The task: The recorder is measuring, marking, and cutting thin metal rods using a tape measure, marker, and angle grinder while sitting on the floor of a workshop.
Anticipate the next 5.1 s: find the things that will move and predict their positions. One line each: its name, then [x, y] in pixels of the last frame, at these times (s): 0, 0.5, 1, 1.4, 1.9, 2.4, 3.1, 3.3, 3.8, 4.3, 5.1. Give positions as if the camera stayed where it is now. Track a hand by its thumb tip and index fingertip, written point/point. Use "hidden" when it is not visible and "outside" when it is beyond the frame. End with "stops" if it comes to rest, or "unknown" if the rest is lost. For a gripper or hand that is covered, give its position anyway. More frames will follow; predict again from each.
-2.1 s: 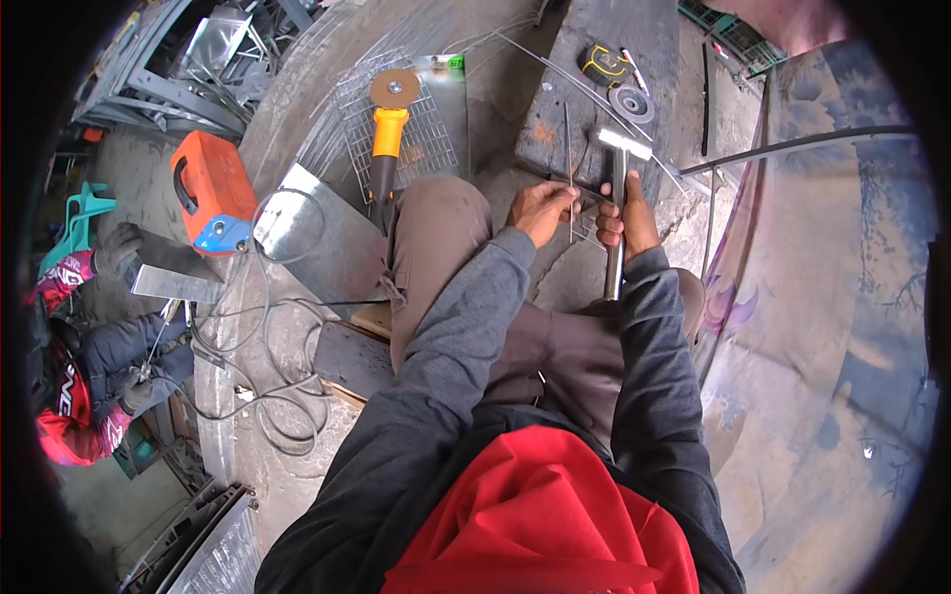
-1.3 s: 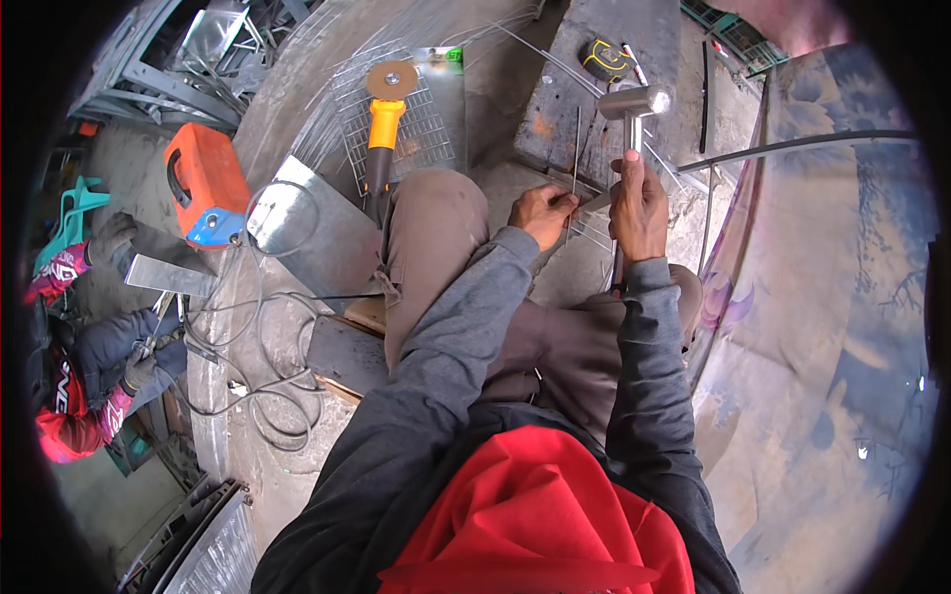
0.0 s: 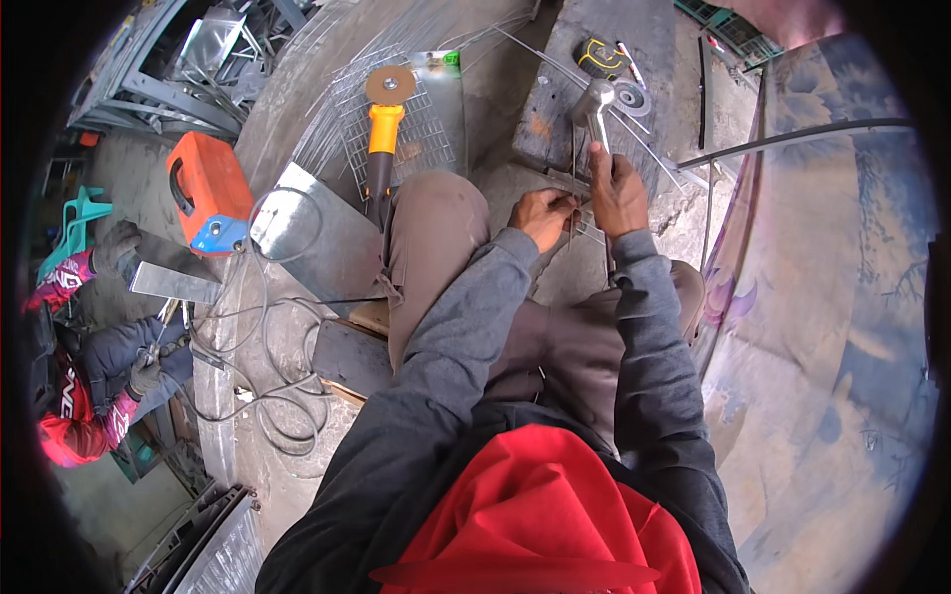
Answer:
steel hammer: [602, 151] [595, 150] [629, 184] [619, 184] [609, 183] [604, 178] [615, 184] stops
short thin metal rod: [574, 171] [571, 172] [572, 187] [578, 162] [550, 81] [529, 65] [578, 178] [579, 169] [579, 174] [581, 191] [563, 169]
left hand: [573, 201]/[576, 205] [572, 197]/[575, 201] [572, 177]/[565, 169] [574, 149]/[575, 149] [550, 103]/[552, 92] [557, 102]/[554, 94] [574, 193]/[586, 194] [568, 175]/[585, 177] [568, 166]/[588, 165] [579, 199]/[588, 202] [569, 211]/[563, 210]
right hand: [591, 153]/[593, 168] [587, 153]/[597, 164] [636, 170]/[612, 204] [604, 181]/[609, 190] [595, 183]/[600, 174] [594, 188]/[597, 179] [612, 182]/[600, 191] [602, 191]/[602, 179] [610, 181]/[603, 191] [607, 183]/[602, 191] [611, 179]/[601, 207]

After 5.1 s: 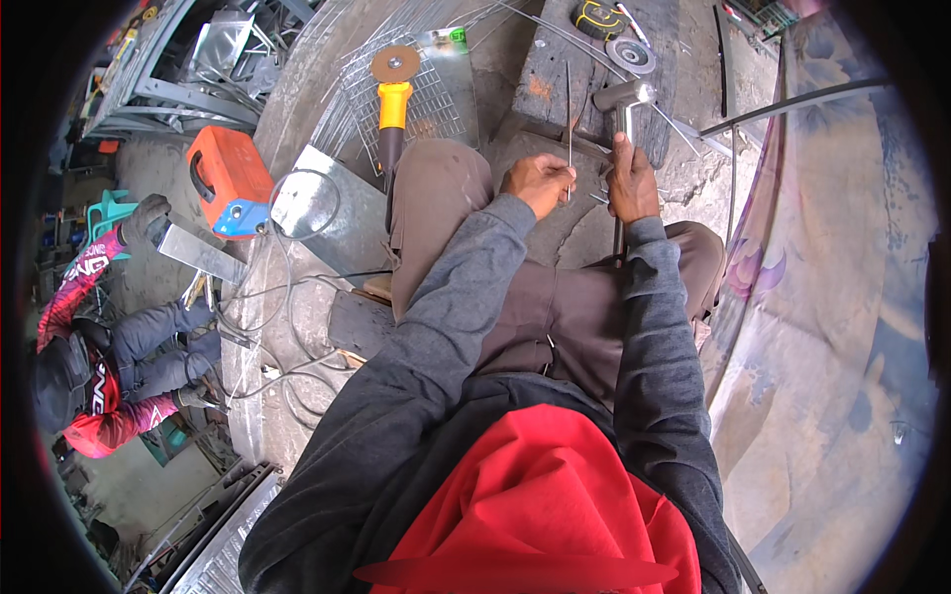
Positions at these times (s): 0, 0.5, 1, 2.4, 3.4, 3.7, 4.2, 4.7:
steel hammer: [624, 144] [621, 143] [623, 139] [598, 106] [598, 95] [595, 105] [593, 137] [624, 133]
left hand: [577, 172]/[573, 173] [575, 171]/[572, 172] [580, 170]/[577, 170] [581, 177]/[580, 177] [578, 179]/[577, 179] [575, 178]/[573, 179] [574, 174]/[572, 179] [572, 131]/[588, 134]
right hand: [618, 138]/[613, 169] [610, 145]/[609, 170] [618, 136]/[616, 162] [584, 97]/[597, 118] [590, 98]/[603, 105] [586, 120]/[589, 108] [581, 157]/[583, 139] [610, 152]/[611, 138]

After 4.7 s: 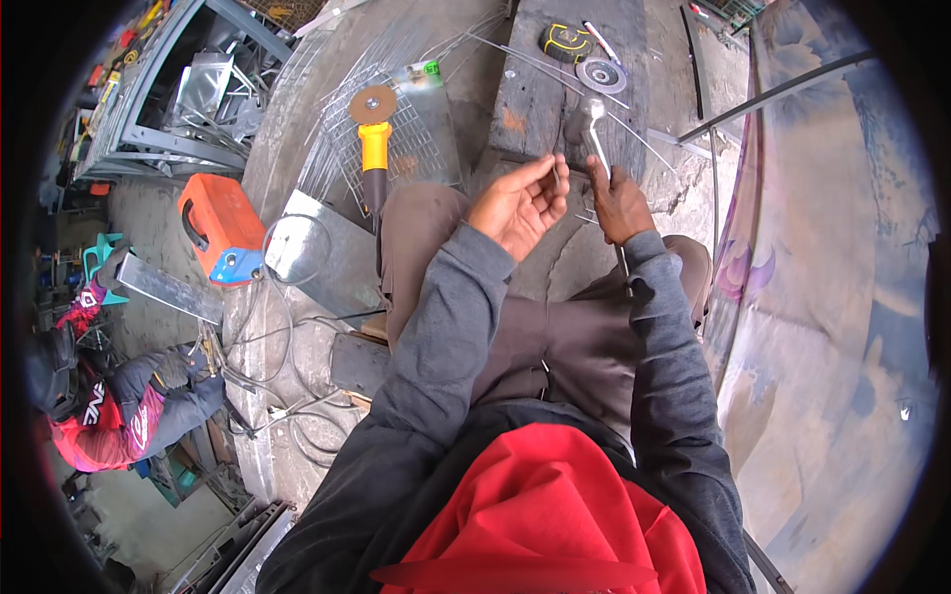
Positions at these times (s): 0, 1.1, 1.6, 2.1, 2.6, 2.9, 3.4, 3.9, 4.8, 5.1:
steel hammer: [599, 156] [594, 163] [592, 155] [567, 134] [573, 164] [571, 158] [602, 164] [576, 149] [598, 161] [596, 161]
short thin metal rod: [556, 163] [557, 171] [549, 158] [550, 160] [550, 161] [544, 151] [546, 137] [545, 135] [570, 149] [564, 143]
left hand: [545, 164]/[561, 166] [550, 170]/[563, 171] [560, 204]/[560, 207] [560, 205]/[559, 205] [560, 200]/[559, 201] [554, 189]/[555, 192] [549, 174]/[549, 177] [551, 176]/[550, 180] [563, 153]/[577, 155] [555, 144]/[569, 149]
right hand: [586, 177]/[587, 162] [582, 172]/[584, 171] [582, 157]/[595, 180] [557, 156]/[555, 135] [558, 181]/[580, 182] [566, 168]/[581, 186] [587, 176]/[591, 171] [558, 166]/[581, 172] [580, 181]/[585, 170] [580, 183]/[587, 175]

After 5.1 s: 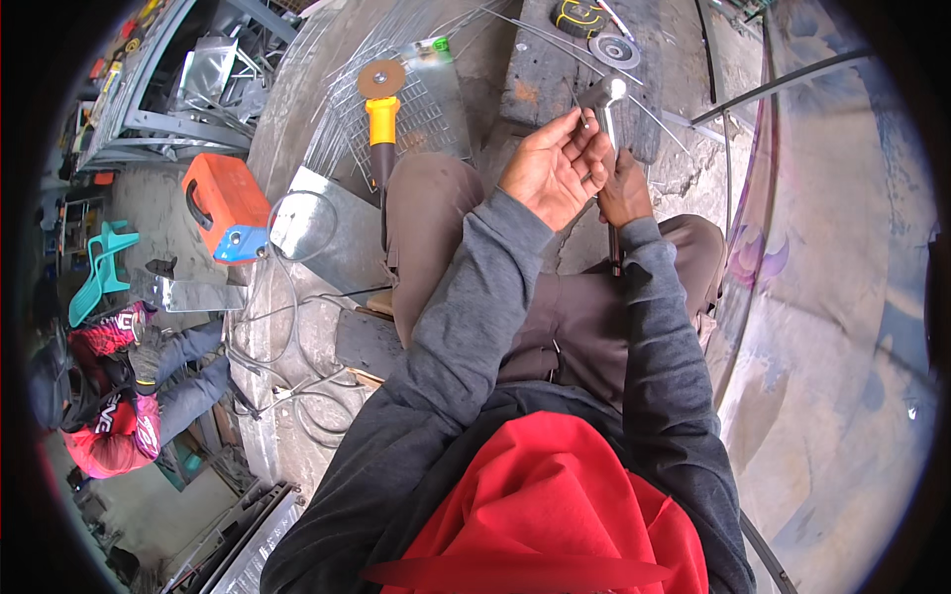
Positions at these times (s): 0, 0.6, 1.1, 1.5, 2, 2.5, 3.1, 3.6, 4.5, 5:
steel hammer: [611, 137] [612, 123] [610, 141] [610, 141] [609, 142] [603, 121] [582, 98] [576, 92] [617, 141] [618, 140]
short thin metal rod: [580, 113] [602, 112] [579, 144] [563, 139] [557, 130] [556, 120] [557, 124] [559, 127] [580, 127] [581, 112]
left hand: [571, 114]/[585, 119] [589, 110]/[601, 122] [581, 163]/[586, 173] [571, 178]/[568, 182] [563, 167]/[562, 172] [563, 158]/[561, 163] [565, 163]/[565, 166] [564, 164]/[563, 166] [571, 117]/[582, 120] [567, 108]/[583, 110]
right hand: [595, 158]/[602, 151] [588, 162]/[598, 152] [593, 158]/[601, 149] [601, 146]/[600, 158] [602, 149]/[600, 155] [596, 121]/[601, 146] [569, 108]/[591, 122] [566, 107]/[573, 110] [608, 143]/[613, 162] [604, 156]/[607, 144]

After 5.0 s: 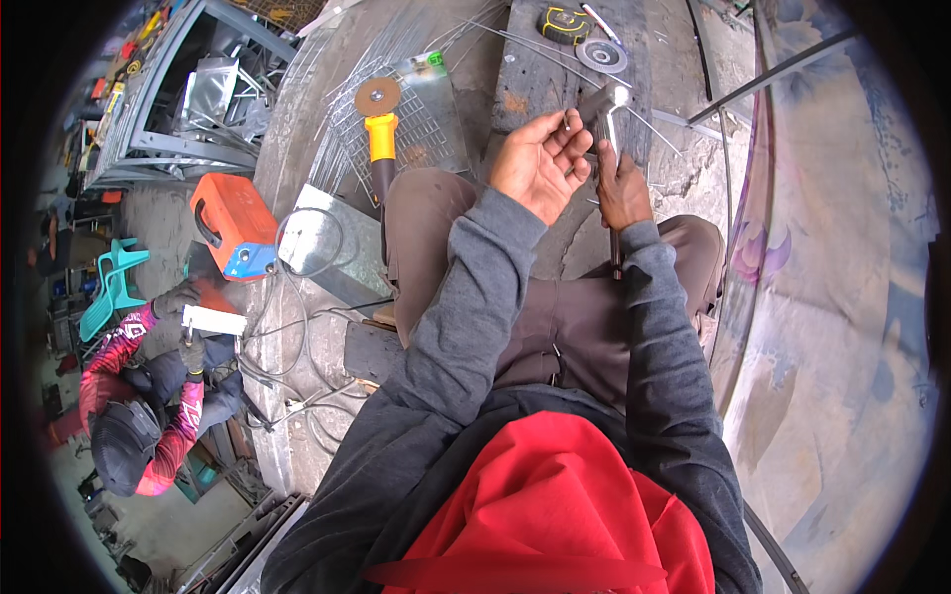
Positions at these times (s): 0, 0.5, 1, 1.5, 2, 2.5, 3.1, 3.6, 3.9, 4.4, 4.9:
steel hammer: [611, 144] [612, 142] [581, 112] [577, 115] [612, 141] [613, 140] [602, 135] [581, 110] [579, 119] [606, 140] [611, 142]
short thin metal rod: [566, 119] [559, 147] [559, 153] [556, 155] [578, 127] [572, 114] [554, 149] [554, 155] [557, 156] [571, 149] [567, 119]
left hand: [553, 116]/[569, 116] [559, 184]/[564, 189] [561, 194]/[563, 197] [558, 193]/[561, 195] [564, 122]/[578, 123] [559, 110]/[574, 110] [556, 186]/[563, 194] [556, 189]/[562, 196] [558, 188]/[564, 195] [565, 144]/[576, 149] [558, 113]/[571, 118]
right hand: [598, 160]/[600, 149] [601, 148]/[611, 165] [569, 126]/[581, 119] [575, 138]/[572, 116] [597, 143]/[603, 164] [602, 149]/[598, 151] [597, 136]/[605, 167] [574, 135]/[574, 114] [570, 136]/[571, 117] [600, 147]/[597, 156] [608, 138]/[600, 175]

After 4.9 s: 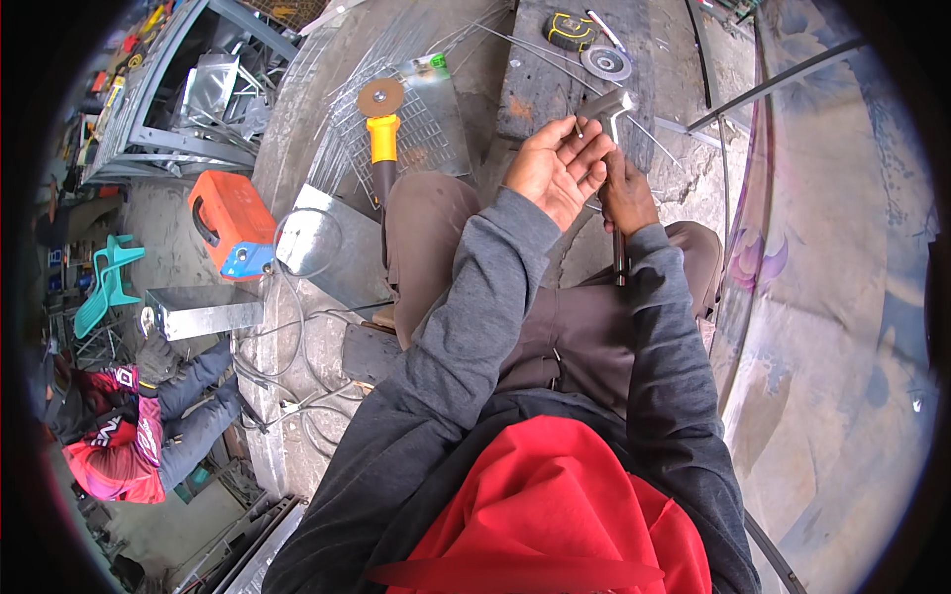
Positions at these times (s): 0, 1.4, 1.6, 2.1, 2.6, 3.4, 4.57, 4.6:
steel hammer: [615, 148] [628, 160] [629, 170] [620, 182] [620, 185] [646, 87] [643, 43] [643, 43]
short thin metal rod: [576, 126] [548, 142] [541, 137] [528, 126] [540, 78] [566, 82] stops
left hand: [566, 120]/[579, 125] [565, 181]/[559, 180] [562, 170]/[555, 170] [555, 132]/[544, 134] [584, 87]/[575, 96] [566, 102]/[559, 103] [580, 101]/[571, 106] [581, 100]/[572, 106]
right hand: [613, 145]/[604, 181] [636, 148]/[616, 187] [646, 160]/[620, 197] [621, 178]/[614, 203] [617, 183]/[612, 206] [632, 70]/[638, 93] [567, 48]/[585, 12] [571, 46]/[591, 10]

